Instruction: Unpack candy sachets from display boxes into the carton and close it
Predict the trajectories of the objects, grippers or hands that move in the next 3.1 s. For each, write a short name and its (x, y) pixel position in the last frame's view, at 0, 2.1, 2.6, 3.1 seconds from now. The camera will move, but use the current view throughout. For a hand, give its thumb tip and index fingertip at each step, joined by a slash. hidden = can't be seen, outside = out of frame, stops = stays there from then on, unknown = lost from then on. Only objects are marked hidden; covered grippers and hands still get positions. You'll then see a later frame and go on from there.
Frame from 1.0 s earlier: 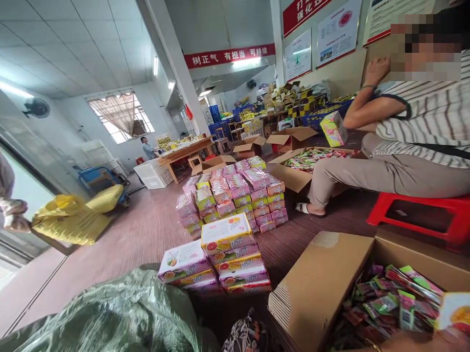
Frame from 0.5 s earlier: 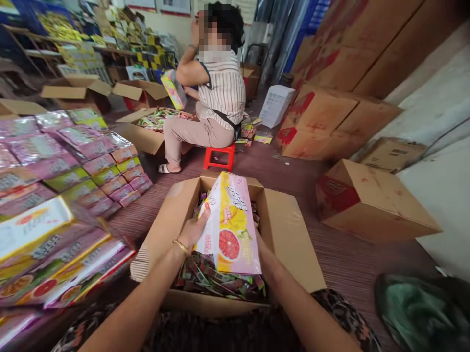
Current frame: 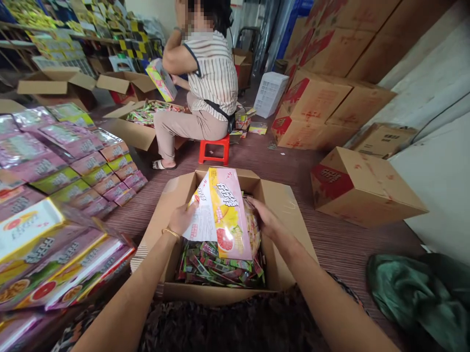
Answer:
pink and yellow candy display box: (222, 211) (230, 196) (230, 201) (175, 193)
left hand: (196, 199)/(196, 211) (199, 203)/(204, 215) (187, 189)/(192, 184) (189, 234)/(209, 217)
right hand: (244, 196)/(238, 200) (256, 187)/(244, 190) (238, 204)/(229, 211) (232, 216)/(231, 222)

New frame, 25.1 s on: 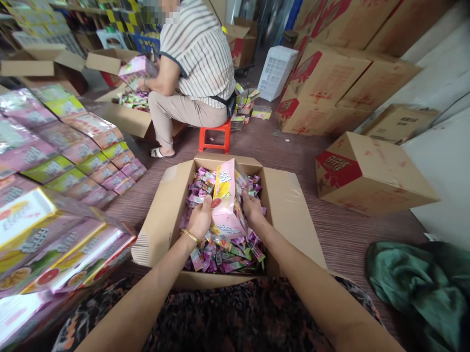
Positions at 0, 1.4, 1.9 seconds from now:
left hand: (210, 194)/(214, 207) (202, 189)/(218, 194) (205, 188)/(217, 182)
right hand: (242, 191)/(236, 200) (235, 195)/(230, 193) (232, 197)/(224, 195)

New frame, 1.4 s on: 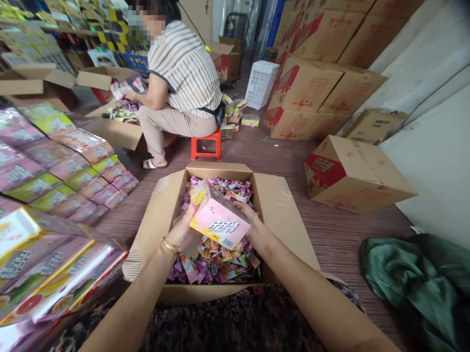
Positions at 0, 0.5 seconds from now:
left hand: (193, 200)/(209, 203) (195, 198)/(208, 192)

